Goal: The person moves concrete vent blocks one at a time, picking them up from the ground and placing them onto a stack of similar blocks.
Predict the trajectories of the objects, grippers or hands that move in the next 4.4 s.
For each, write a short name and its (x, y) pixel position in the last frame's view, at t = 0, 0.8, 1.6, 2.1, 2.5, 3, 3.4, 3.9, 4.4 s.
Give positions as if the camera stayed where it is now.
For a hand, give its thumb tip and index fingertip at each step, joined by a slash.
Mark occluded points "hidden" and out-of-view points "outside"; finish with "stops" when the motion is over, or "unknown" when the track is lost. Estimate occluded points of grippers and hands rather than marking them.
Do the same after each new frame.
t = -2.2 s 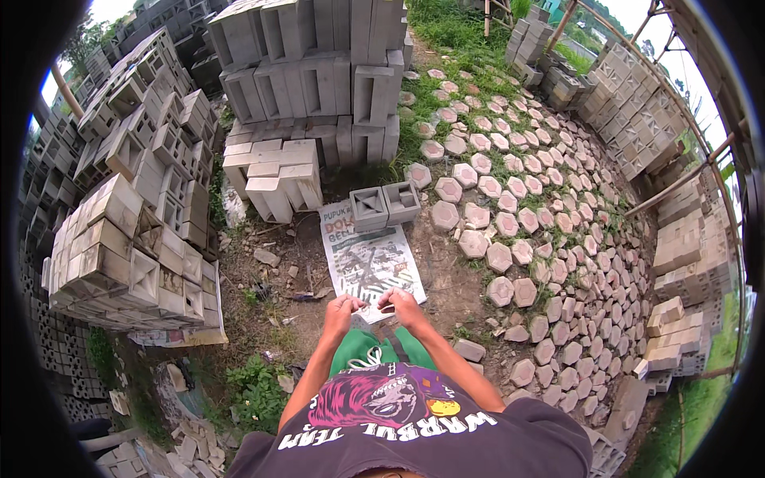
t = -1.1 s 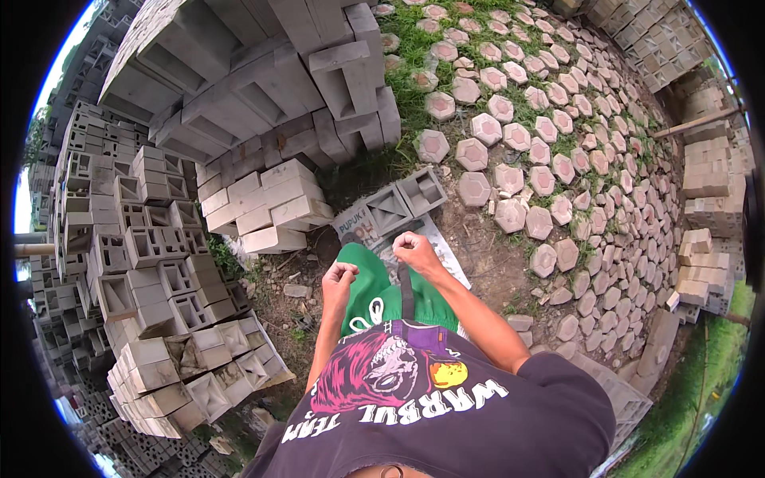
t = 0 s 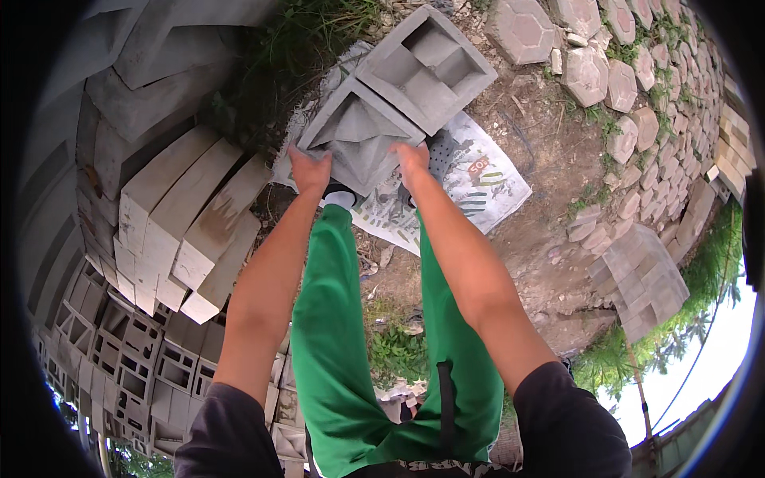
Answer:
concrete vent block with triangular pattern: (359, 135) (405, 392) outside outside (509, 463) (521, 449) (519, 436) (547, 427) (577, 400)
left hand: (330, 153)/(291, 141) (328, 427)/(285, 397) unknown
right hand: (389, 148)/(404, 137) (460, 347)/(481, 300) unknown

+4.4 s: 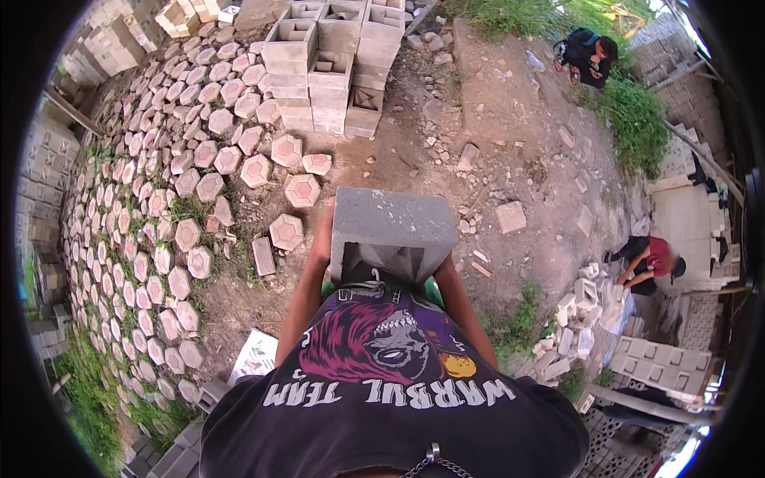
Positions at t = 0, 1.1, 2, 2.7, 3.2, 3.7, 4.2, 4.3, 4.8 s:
concrete vent block with triangular pattern: (392, 235) (412, 80) (348, 66) (337, 70) (338, 70) (332, 65) stops
left hand: (327, 206)/(349, 202) (378, 56)/(385, 74) (324, 93)/(332, 90) (317, 93)/(322, 90) (319, 102)/(323, 94) (312, 88)/(316, 85) (337, 80)/(337, 93) (348, 74)/(347, 90) (395, 103)/(392, 106)
right hand: (424, 234)/(421, 223) (441, 88)/(430, 91) (349, 46)/(350, 57) (334, 62)/(340, 61) (352, 62)/(357, 71) (350, 63)/(352, 66) (367, 73)/(368, 84) (380, 80)/(381, 90) (396, 94)/(393, 98)

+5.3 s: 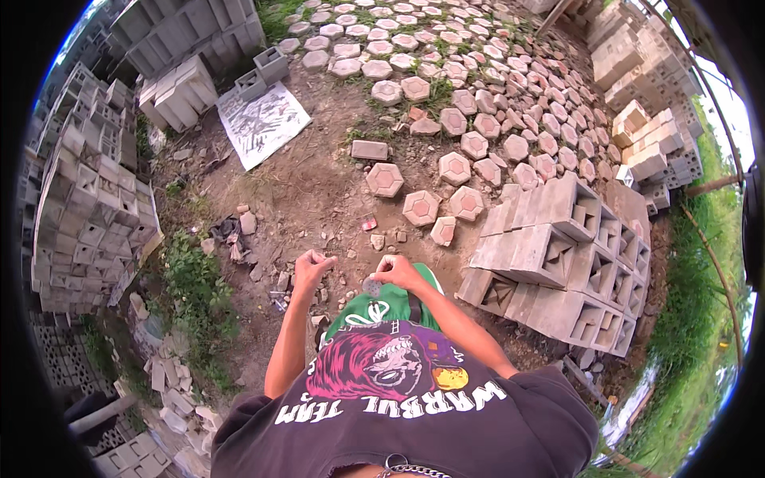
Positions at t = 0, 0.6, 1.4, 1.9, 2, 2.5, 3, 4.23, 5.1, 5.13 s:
concrete vent block with square pattern: (271, 63) (271, 63) (271, 63) (271, 63) (271, 63) (271, 63) (271, 63) (254, 20) (249, 4) (248, 6)
left hand: (334, 259)/(321, 265) (260, 200)/(265, 214) (225, 90)/(224, 94) (206, 55)/(208, 60) (208, 54)/(211, 58) (216, 57)/(218, 61) (259, 77)/(253, 83) (236, 27)/(248, 32) unknown
right hand: (372, 279)/(379, 276) (282, 203)/(299, 202) (253, 91)/(263, 89) (263, 31)/(264, 38) (266, 31)/(267, 37) (283, 30)/(285, 33) (291, 59)/(299, 60) (268, 25)/(272, 28) (273, 1)/(269, 7) (270, 4)/(266, 9)

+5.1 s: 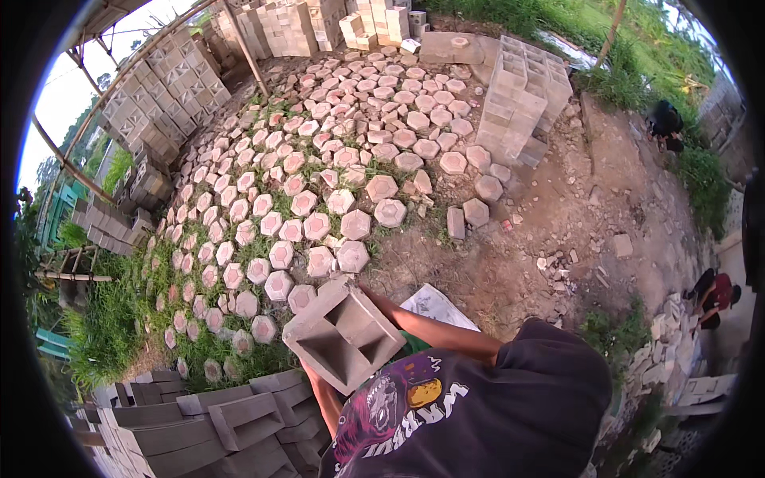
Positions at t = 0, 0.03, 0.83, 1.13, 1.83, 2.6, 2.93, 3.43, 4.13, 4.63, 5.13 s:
concrete vent block with square pattern: (343, 336) (350, 336) (518, 310) (563, 301) (607, 254) (602, 165) (603, 151) (592, 126) (562, 96) (549, 98) (547, 104)
right hand: (360, 284)/(348, 304) (371, 286)/(357, 305) (556, 301)/(530, 302) (591, 304)/(572, 297) (612, 283)/(609, 275) (606, 180)/(604, 176) (608, 159)/(600, 158) (599, 136)/(592, 135) (569, 97)/(563, 102) (546, 92)/(543, 100) (541, 95)/(539, 104)

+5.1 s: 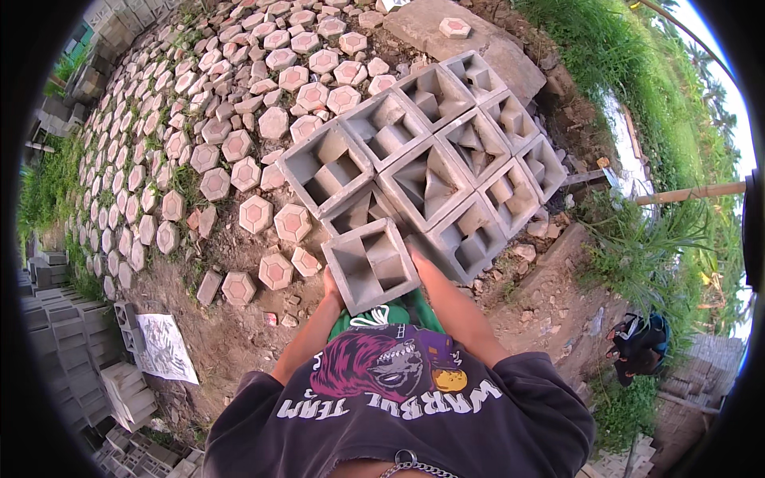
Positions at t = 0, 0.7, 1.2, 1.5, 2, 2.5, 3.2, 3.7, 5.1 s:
concrete vent block with square pattern: (371, 265) (370, 269) (378, 262) (379, 253) (372, 243) (371, 228) (369, 215) stops
left hand: (332, 260)/(353, 253) (332, 264)/(354, 257) (335, 258)/(360, 250) (335, 254)/(360, 247) (326, 250)/(345, 240) (322, 227)/(343, 220) (332, 231)/(351, 227) (357, 300)/(367, 295) (245, 436)/(248, 432)
right hand: (382, 237)/(373, 243) (416, 269)/(395, 270) (416, 266)/(404, 272) (408, 269)/(406, 272) (403, 257)/(400, 254) (398, 243)/(398, 244) (374, 279)/(379, 272) (377, 323)/(377, 313) (248, 428)/(252, 426)

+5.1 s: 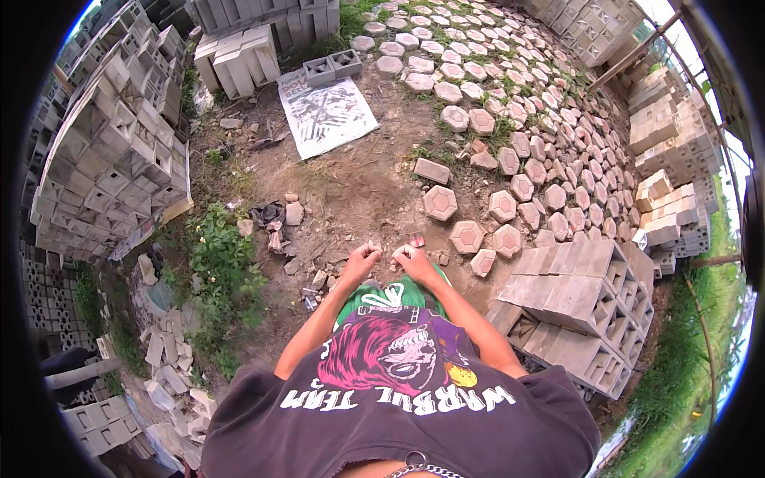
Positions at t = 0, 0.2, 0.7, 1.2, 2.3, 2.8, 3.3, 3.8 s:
left hand: (378, 252)/(380, 255) (373, 244)/(368, 243) (334, 154)/(325, 169) (314, 84)/(320, 90) (299, 17)/(300, 22) (288, 17)/(289, 22) (299, 67)/(295, 70) (308, 83)/(303, 85)
right hand: (395, 256)/(395, 260) (385, 242)/(391, 238) (347, 140)/(358, 148) (348, 108)/(352, 108) (322, 28)/(328, 36) (319, 29)/(321, 33) (326, 74)/(327, 80) (324, 82)/(330, 88)

